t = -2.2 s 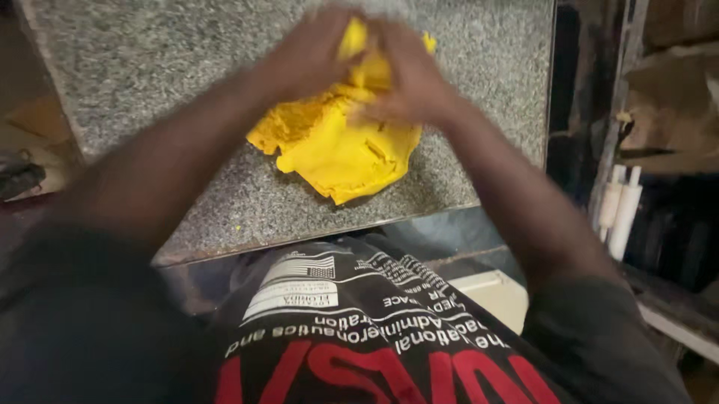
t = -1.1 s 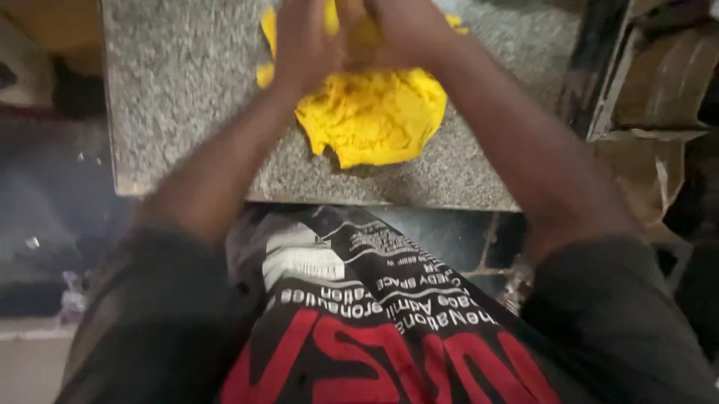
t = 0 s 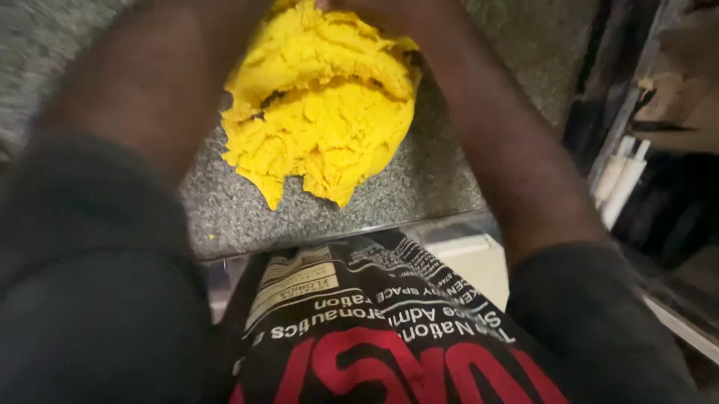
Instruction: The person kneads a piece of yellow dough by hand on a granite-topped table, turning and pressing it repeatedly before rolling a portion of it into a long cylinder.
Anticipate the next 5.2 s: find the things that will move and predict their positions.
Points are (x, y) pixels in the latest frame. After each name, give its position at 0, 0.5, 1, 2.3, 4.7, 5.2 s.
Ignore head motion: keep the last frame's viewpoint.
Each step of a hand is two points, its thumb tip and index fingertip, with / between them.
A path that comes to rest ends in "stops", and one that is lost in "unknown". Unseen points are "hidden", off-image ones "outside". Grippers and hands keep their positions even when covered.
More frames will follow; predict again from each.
large yellow dough lump: hidden (343, 150) (343, 148) (198, 61) outside outside

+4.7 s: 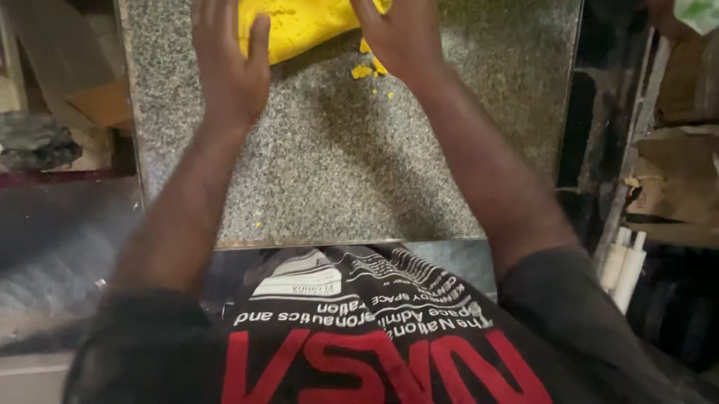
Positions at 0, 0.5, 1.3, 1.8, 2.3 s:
large yellow dough lump: (309, 20) (291, 7) (305, 59) stops
smaller yellow dough portion: hidden hidden (320, 176) (355, 210) (362, 109)
left hand: (262, 44)/(241, 14) (279, 49)/(244, 24) (296, 209)/(297, 193) (362, 226)/(349, 175) unknown
right hand: (371, 18)/outside (329, 31)/(376, 0) (361, 187)/(353, 175) (347, 221)/(357, 172) (348, 79)/(366, 49)

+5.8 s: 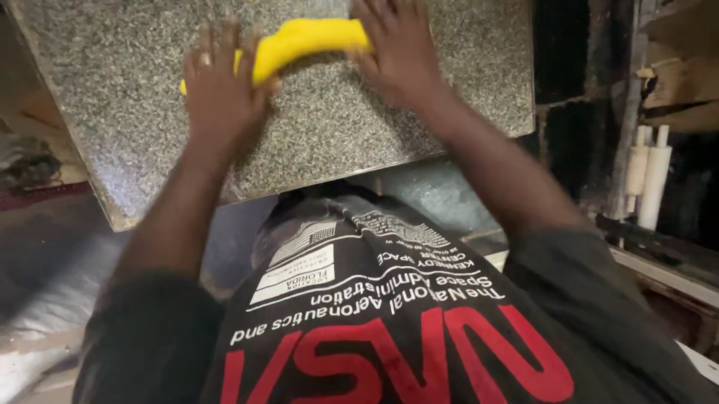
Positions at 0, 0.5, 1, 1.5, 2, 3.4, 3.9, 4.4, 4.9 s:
smaller yellow dough portion: (301, 37) (317, 65) (319, 102) (327, 54) (323, 41) (318, 117) (316, 102) (312, 58) (308, 123)
left hand: (275, 82)/(254, 27) (318, 75)/(285, 29) (301, 152)/(278, 102) (264, 157)/(235, 110) (211, 79)/(174, 29) (332, 154)/(308, 104) (325, 149)/(308, 95) (291, 94)/(266, 36) (225, 163)/(189, 120)
right hand: (355, 51)/(361, 14) (309, 69)/(313, 18) (342, 129)/(341, 84) (382, 125)/(391, 75) (418, 34)/outside (326, 166)/(320, 117) (327, 143)/(324, 92) (336, 74)/(339, 23) (442, 98)/(464, 52)

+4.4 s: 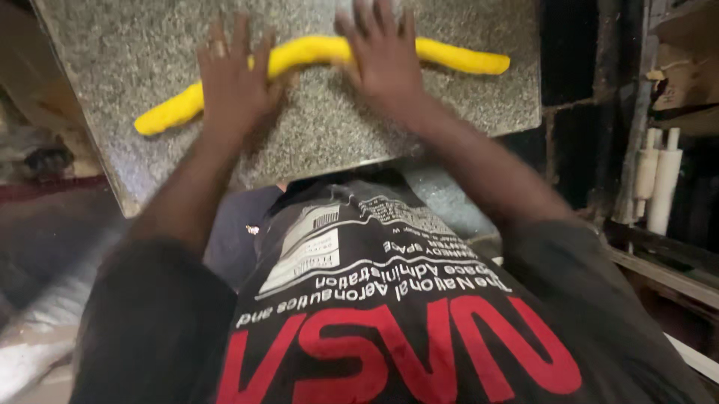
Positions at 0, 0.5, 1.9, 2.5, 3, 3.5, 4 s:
smaller yellow dough portion: (315, 49) (311, 112) (312, 97) (311, 104) (306, 107) (255, 82) (270, 123)
left hand: (294, 84)/(270, 28) (231, 152)/(196, 110) (236, 92)/(216, 50) (180, 122)/(156, 85) (205, 149)/(179, 107) (160, 84)/(140, 59) (202, 206)/(188, 158)
right hand: (339, 64)/(341, 15) (443, 86)/(464, 40) (448, 43)/(459, 26) (463, 25)/outside (267, 134)/(255, 83) (250, 48)/(263, 15) (241, 184)/(236, 136)

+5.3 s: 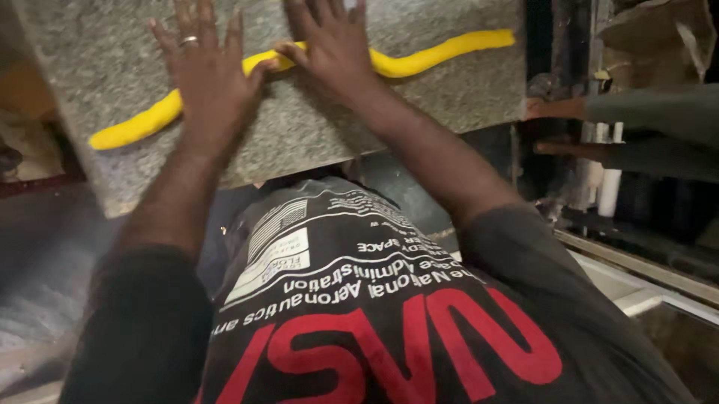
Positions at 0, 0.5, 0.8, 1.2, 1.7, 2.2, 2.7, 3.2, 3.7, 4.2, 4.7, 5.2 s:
smaller yellow dough portion: (301, 54) (344, 97) (364, 55) (349, 89) (347, 95) (299, 103) (292, 132) (322, 114) (348, 122) (340, 98) (343, 90) (369, 90)
left hand: (275, 69)/(238, 14) (360, 154)/(328, 102) (386, 56)/(357, 4) (401, 137)/(395, 86) (236, 107)/(206, 75) (136, 98)/(103, 75) (232, 194)/(212, 146) (338, 121)/(325, 69) (390, 161)/(385, 117) (425, 54)/(403, 14) (442, 56)/(419, 16) (452, 132)/(435, 80)
right hand: (283, 52)/outside (405, 118)/(406, 69) (400, 48)/outside (425, 125)/(430, 78) (466, 101)/(474, 65) (324, 99)/(312, 57) (299, 181)/(294, 135) (390, 70)/(401, 45) (459, 127)/(468, 94) (445, 27)/(448, 24) (475, 31)/(477, 17) (487, 122)/(502, 75)

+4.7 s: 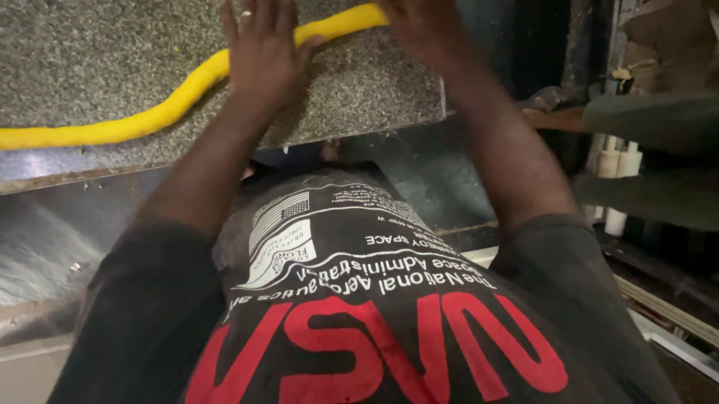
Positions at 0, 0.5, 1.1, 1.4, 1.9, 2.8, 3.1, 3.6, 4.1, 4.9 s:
smaller yellow dough portion: (202, 79) (208, 80) (179, 104) (164, 99) (159, 42) (165, 101) (160, 90) (97, 100) (102, 86) (81, 108)
left hand: (319, 44)/outside (330, 133)/(308, 72) (328, 121)/(315, 62) (217, 142)/(179, 89) (144, 38)/outside (241, 141)/(220, 82) (237, 112)/(209, 59) (35, 176)/outside outside outside
right hand: (372, 15)/outside (376, 124)/(386, 69) (358, 113)/(364, 55) (315, 120)/(322, 69) (179, 44)/outside (262, 137)/(260, 80) (246, 109)/(236, 51) (78, 146)/(54, 88) (14, 101)/(13, 36) (153, 137)/(147, 101)

